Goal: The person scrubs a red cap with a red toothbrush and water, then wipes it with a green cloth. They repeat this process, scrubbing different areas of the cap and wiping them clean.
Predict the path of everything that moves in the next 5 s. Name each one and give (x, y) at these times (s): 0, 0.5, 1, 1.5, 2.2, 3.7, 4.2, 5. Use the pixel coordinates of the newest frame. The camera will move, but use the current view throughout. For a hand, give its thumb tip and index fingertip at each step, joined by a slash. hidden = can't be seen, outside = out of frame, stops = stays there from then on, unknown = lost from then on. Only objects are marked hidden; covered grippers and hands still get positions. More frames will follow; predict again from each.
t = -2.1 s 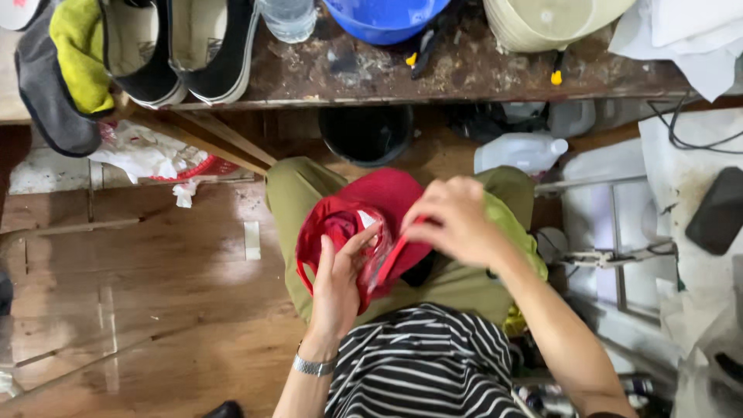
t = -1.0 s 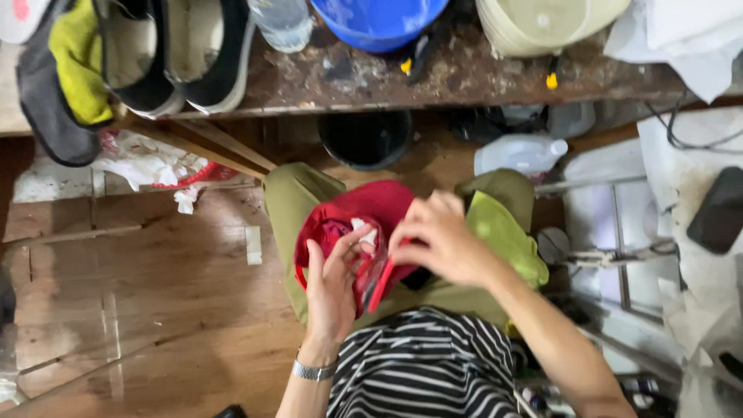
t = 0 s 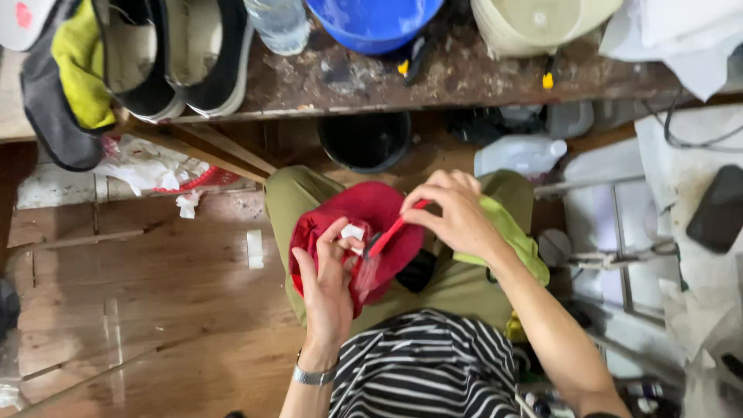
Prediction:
red baseball cap: (356, 239) (355, 238) (353, 239) (354, 241) (353, 237) (347, 261) (360, 277) (379, 255)
red toothbrush: (394, 229) (394, 233) (387, 255) (383, 274) (374, 262) (385, 253) (404, 255) (411, 242)
left hand: (294, 250)/(347, 222) (284, 251)/(342, 220) (284, 251)/(343, 221) (289, 250)/(347, 226) (277, 254)/(334, 222) (316, 257)/(337, 258) (338, 266)/(329, 240) (376, 257)/(373, 244)
right hand: (402, 215)/(405, 216) (404, 223)/(413, 211) (391, 241)/(402, 229) (384, 257)/(390, 259) (383, 243)/(384, 244) (388, 240)/(386, 242) (414, 248)/(410, 238) (412, 228)/(414, 223)

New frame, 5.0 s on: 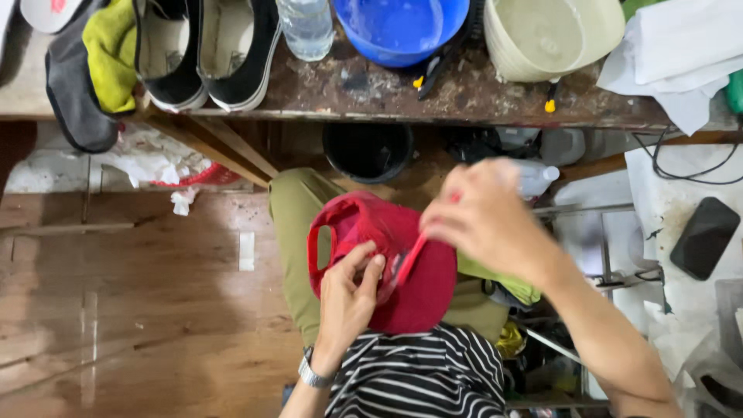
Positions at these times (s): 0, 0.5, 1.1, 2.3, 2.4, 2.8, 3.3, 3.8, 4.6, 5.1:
red baseball cap: (383, 258) (380, 253) (355, 237) (343, 278) (344, 279) (332, 279) (330, 266) (331, 270) (333, 267) (325, 256)
red toothbrush: (418, 245) (425, 221) (408, 262) (383, 243) (384, 241) (387, 219) (567, 21) (604, 3) outside (380, 199)
left hand: (381, 259)/(378, 247) (380, 255)/(377, 246) (372, 248)/(368, 240) (311, 247)/(314, 234) (321, 243)/(312, 240) (306, 237)/(308, 241) (290, 223)/(306, 241) (314, 230)/(318, 233) (325, 235)/(324, 239) (297, 229)/(302, 248)
right hand: (420, 232)/(422, 228) (432, 213)/(437, 200) (408, 263)/(413, 248) (389, 239)/(386, 235) (392, 238)/(389, 235) (398, 217)/(395, 214) (591, 0)/(605, 7) outside outside (395, 206)/(396, 200)

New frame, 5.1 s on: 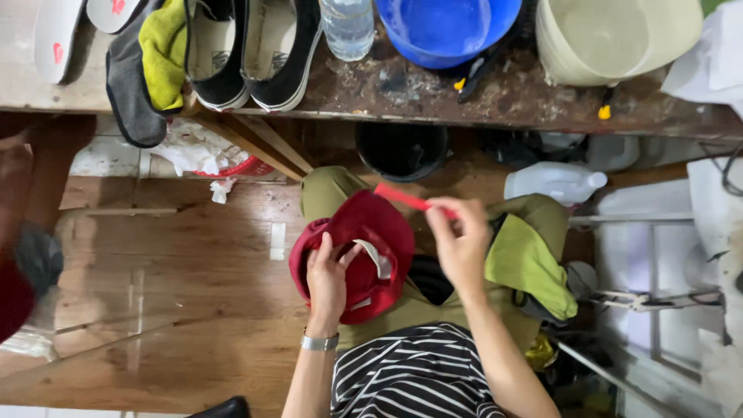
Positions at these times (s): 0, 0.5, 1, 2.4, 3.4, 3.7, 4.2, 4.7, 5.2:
red baseball cap: (354, 255) (359, 238) (345, 235) (358, 239) (372, 236) (387, 236) (395, 234) (407, 235) (396, 239)
red toothbrush: (412, 201) (371, 233) (367, 234) (385, 266) (391, 270) (417, 256) (428, 247) (435, 251) (440, 237)
left hand: (328, 227)/(332, 246) (330, 247)/(349, 259) (327, 255)/(349, 268) (349, 279)/(383, 249) (367, 289)/(390, 296) (373, 288)/(398, 301) (373, 284)/(405, 266) (384, 288)/(407, 297) (374, 291)/(406, 260)
right hand: (428, 209)/(429, 203) (384, 229)/(388, 225) (383, 228)/(385, 228) (405, 256)/(407, 253) (419, 258)/(417, 251) (440, 242)/(438, 245) (450, 235)/(453, 236) (456, 241)/(456, 243) (458, 228)/(463, 232)

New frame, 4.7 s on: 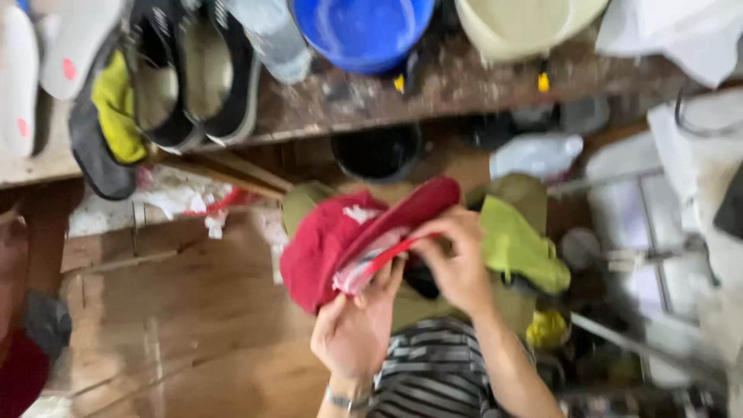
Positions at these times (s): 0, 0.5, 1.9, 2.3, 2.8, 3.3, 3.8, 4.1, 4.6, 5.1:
red baseball cap: (358, 239) (349, 245) (338, 253) (344, 256) (347, 261) (336, 271) (338, 269) (339, 271) (340, 265) (344, 265)
red toothbrush: (395, 250) (401, 235) (384, 219) (385, 240) (387, 249) (371, 275) (374, 276) (384, 252) (387, 240) (384, 243)
left hand: (343, 293)/(365, 298) (335, 297)/(361, 262) (361, 256)/(358, 243) (359, 259)/(359, 242) (358, 279)/(354, 238) (349, 258)/(351, 269) (349, 250)/(352, 254) (345, 250)/(348, 251) (349, 243)/(353, 248) (346, 240)/(350, 245)
right hand: (412, 236)/(413, 238) (416, 224)/(422, 226) (393, 226)/(393, 219) (392, 232)/(394, 227) (396, 242)/(397, 236) (374, 269)/(379, 264) (380, 268)/(382, 264) (392, 245)/(395, 240) (395, 237)/(396, 232) (392, 238)/(394, 234)

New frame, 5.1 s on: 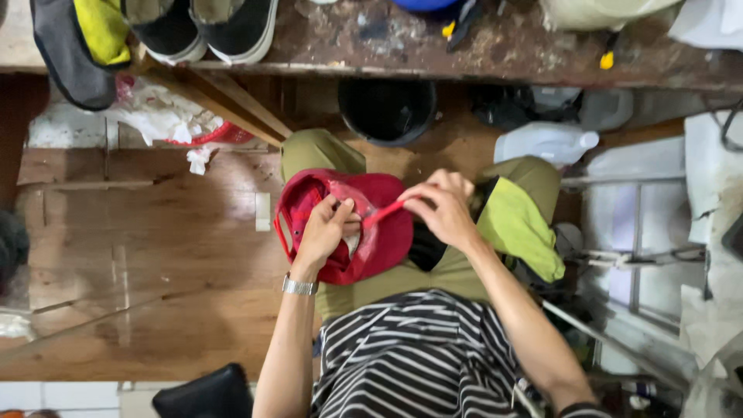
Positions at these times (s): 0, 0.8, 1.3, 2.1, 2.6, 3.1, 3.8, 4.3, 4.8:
red baseball cap: (345, 224) (344, 225) (346, 223) (312, 208) (311, 208) (316, 207) (317, 208) (311, 201) (310, 200)
red toothbrush: (392, 208) (391, 190) (388, 183) (535, 65) outside (500, 79) (366, 211) (367, 202) (356, 212)
left hand: (351, 199)/(354, 204) (346, 199)/(352, 207) (348, 197)/(355, 202) (333, 223)/(335, 214) (335, 227)/(333, 213) (345, 243)/(342, 230) (283, 222)/(340, 220) (281, 214)/(337, 209) (280, 206)/(339, 206)
right hand: (402, 203)/(403, 199) (399, 183)/(403, 179) (397, 175)/(403, 170) (567, 83)/(562, 86) outside unknown

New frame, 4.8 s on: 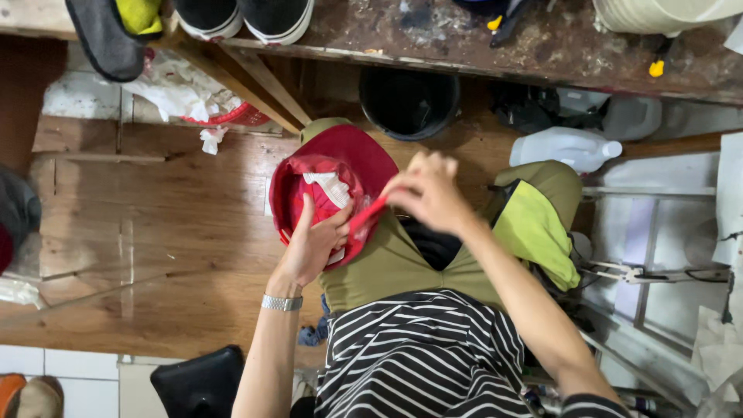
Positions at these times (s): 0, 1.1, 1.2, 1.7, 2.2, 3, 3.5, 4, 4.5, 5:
red toothbrush: (375, 208) (385, 202) (382, 207) (384, 213) (386, 211) (372, 231) (377, 234) (380, 223) (389, 206) (398, 176)
right hand: (389, 197)/(391, 191) (390, 199)/(396, 194) (395, 199)/(399, 194) (395, 205)/(399, 201) (398, 205)/(401, 200) (382, 205)/(388, 199) (389, 215)/(393, 206) (390, 214)/(396, 209) (393, 204)/(397, 198) (414, 173)/(416, 167)

